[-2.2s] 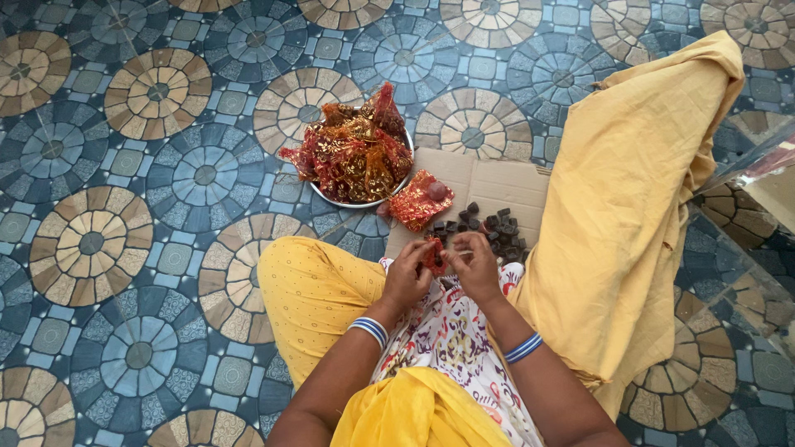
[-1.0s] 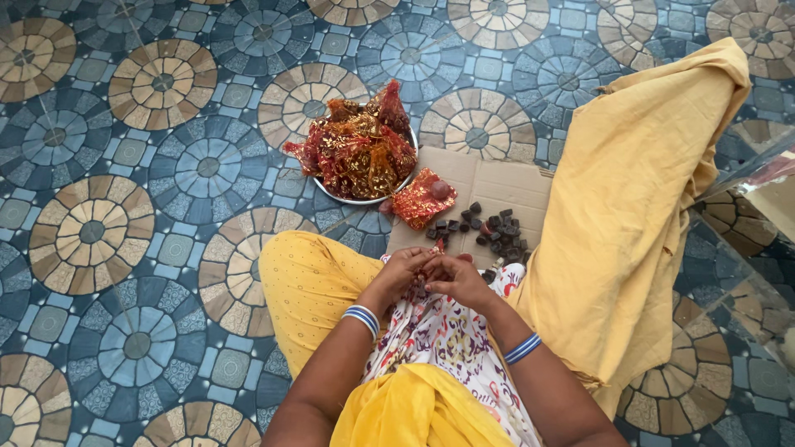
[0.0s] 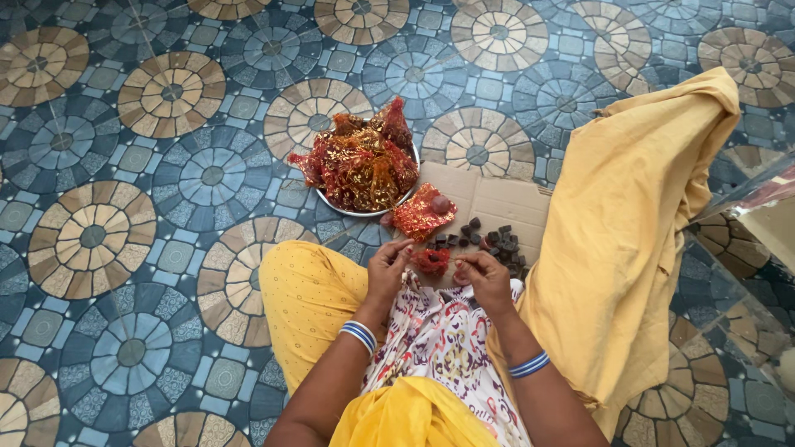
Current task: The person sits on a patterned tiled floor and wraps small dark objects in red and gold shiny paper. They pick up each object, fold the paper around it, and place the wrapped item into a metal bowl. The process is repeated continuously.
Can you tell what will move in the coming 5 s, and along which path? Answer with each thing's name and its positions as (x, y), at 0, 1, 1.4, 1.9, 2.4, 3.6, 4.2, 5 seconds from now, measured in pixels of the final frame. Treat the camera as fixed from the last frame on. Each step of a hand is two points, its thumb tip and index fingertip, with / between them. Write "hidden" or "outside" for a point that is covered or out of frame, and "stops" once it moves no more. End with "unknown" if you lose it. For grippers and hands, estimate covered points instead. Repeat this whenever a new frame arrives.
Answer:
left hand: (408, 249)/(412, 244) (411, 241)/(415, 240) (409, 241)/(413, 241) (398, 242)/(400, 242) (389, 242)/(390, 241) (426, 264)/(430, 262) (407, 250)/(410, 255) (414, 258)/(411, 249)
right hand: (461, 265)/(459, 260) (470, 259)/(466, 257) (451, 261)/(447, 254) (458, 249)/(453, 248) (472, 252)/(467, 253) (438, 261)/(437, 255) (472, 250)/(466, 248) (470, 251)/(459, 247)

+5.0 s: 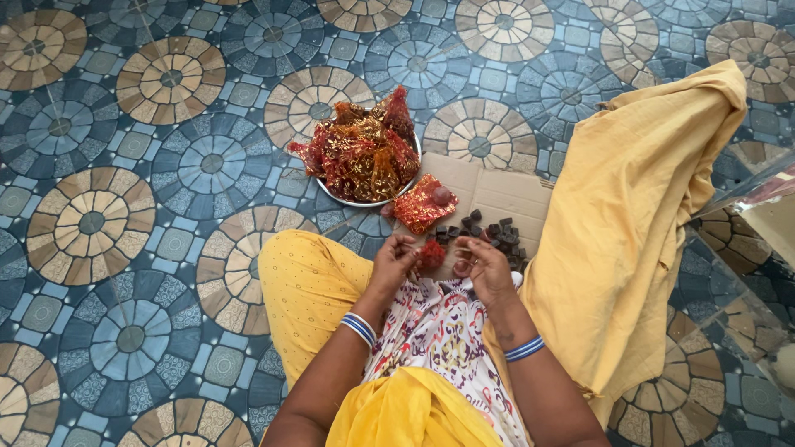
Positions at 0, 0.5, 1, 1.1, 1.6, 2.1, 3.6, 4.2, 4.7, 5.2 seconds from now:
red and gold mesh pouch: (430, 256) (430, 257) (431, 256) (432, 255) (437, 254) (432, 276) (366, 151) (368, 143) stops
round reddish-brown piece: (441, 196) (441, 196) (441, 196) (441, 196) (441, 196) (441, 196) (441, 196) (441, 196) (447, 199) (462, 193)
left hand: (417, 250)/(414, 242) (416, 251)/(415, 240) (413, 251)/(412, 236) (404, 247)/(402, 233) (388, 239)/(379, 226) (422, 275)/(423, 254) (369, 169)/(384, 156) (423, 220)/(428, 205) (428, 228)/(422, 217) (417, 210)/(412, 210)
right hand: (473, 245)/(463, 240) (470, 249)/(464, 241) (478, 244)/(479, 242) (492, 242)/(495, 241) (505, 242)/(509, 242) (463, 262)/(462, 242) (462, 236)/(441, 235) (433, 226)/(436, 212) (442, 216)/(440, 204) (457, 209)/(453, 196)

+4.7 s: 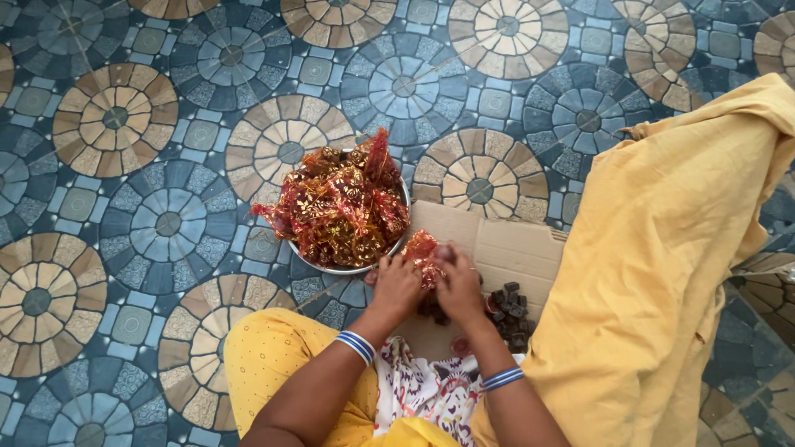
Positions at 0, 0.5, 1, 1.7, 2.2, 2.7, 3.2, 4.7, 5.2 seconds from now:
red and gold mesh pouch: (422, 257) (425, 263) (414, 261) (418, 319) (426, 331) (422, 326) (427, 319) (444, 333) (447, 328)
round reddish-brown piece: (443, 253) (461, 250) (432, 270) (441, 279) stops
left hand: (423, 288)/(416, 274) (410, 265)/(405, 262) (397, 252)/(394, 249) (410, 333)/(410, 325) (433, 347)/(434, 344) (431, 333)/(428, 328) (441, 337)/(436, 326) (439, 343)/(445, 329) (439, 324)/(448, 310)
right hand: (438, 273)/(435, 259) (455, 268)/(450, 253) (435, 289)/(428, 283) (439, 325)/(433, 317) (447, 348)/(442, 338) (443, 331)/(438, 320) (442, 329)/(439, 321) (468, 301)/(461, 290) (467, 320)/(463, 306)

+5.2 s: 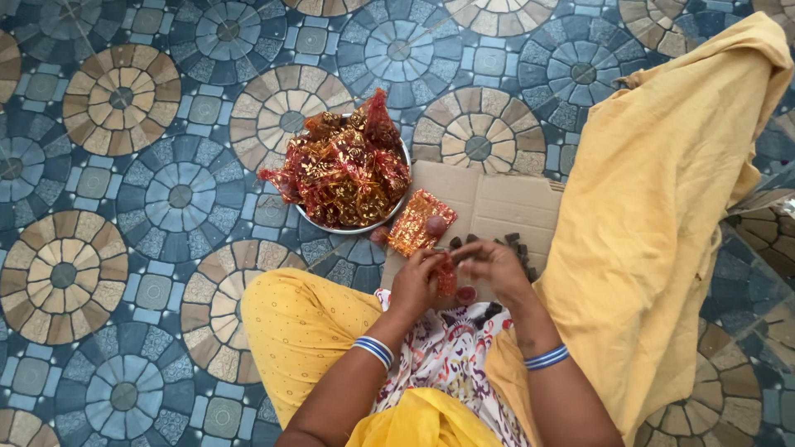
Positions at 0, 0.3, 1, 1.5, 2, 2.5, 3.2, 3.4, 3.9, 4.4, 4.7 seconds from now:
right hand: (462, 265)/(458, 252) (446, 276)/(445, 266) (466, 250)/(463, 232) (455, 273)/(448, 255) (460, 261)/(459, 247) (449, 267)/(449, 252) (463, 265)/(463, 253) (458, 265)/(467, 250) (443, 275)/(451, 253) (434, 276)/(452, 246) (457, 267)/(445, 256)

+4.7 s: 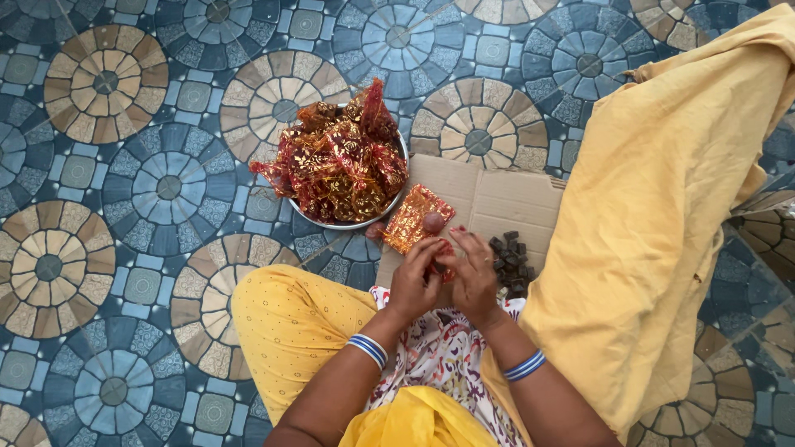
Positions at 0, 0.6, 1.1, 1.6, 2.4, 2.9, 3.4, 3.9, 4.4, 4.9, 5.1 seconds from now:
red and gold mesh pouch: (443, 262) (446, 269) (445, 264) (442, 262) (438, 262) (436, 266) (439, 278) (433, 288) (434, 290) (438, 280) (436, 281)
small dark cone piece: hidden hidden hidden (483, 264) (449, 257) (431, 265) hidden hidden hidden hidden hidden
left hand: (436, 270)/(441, 242) (432, 271)/(445, 251) (431, 269)/(446, 249) (431, 268)/(441, 245) (429, 266)/(437, 238) (424, 270)/(434, 240) (424, 289)/(428, 269) (421, 298)/(424, 274) (424, 299)/(426, 275) (424, 296)/(422, 271) (424, 294)/(423, 268)
right hand: (455, 262)/(443, 251) (502, 241)/(496, 240) (479, 250)/(469, 231) (465, 254)/(483, 242) (448, 264)/(460, 257) (468, 244)/(466, 242) (460, 272)/(463, 269) (469, 288)/(468, 274) (453, 284)/(461, 266) (455, 265)/(465, 254) (481, 236)/(495, 218)

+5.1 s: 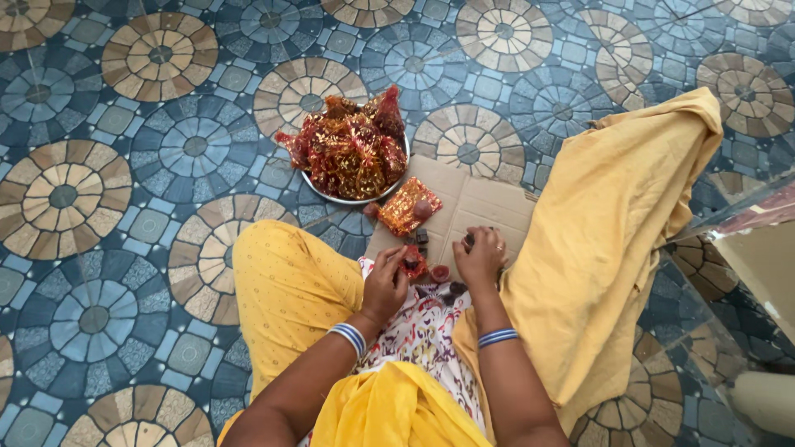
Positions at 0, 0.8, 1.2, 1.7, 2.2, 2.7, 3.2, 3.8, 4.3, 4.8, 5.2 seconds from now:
left hand: (402, 271)/(405, 246) (405, 269)/(410, 244) (407, 267)/(411, 246) (406, 272)/(414, 247) (402, 268)/(408, 243) (401, 267)/(407, 243) (395, 252)/(396, 243) (365, 237)/(358, 226) (370, 237)/(357, 221) (396, 264)/(392, 231) (416, 258)/(418, 246)
right hand: (455, 242)/(469, 229) (446, 239)/(452, 232) (416, 260)/(421, 249) (479, 235)/(485, 229) (455, 246)/(453, 244) (429, 258)/(431, 250) (435, 265)/(433, 260) (475, 241)/(474, 243) (479, 245)/(490, 234) (467, 246)/(477, 235) (471, 239)/(478, 229)

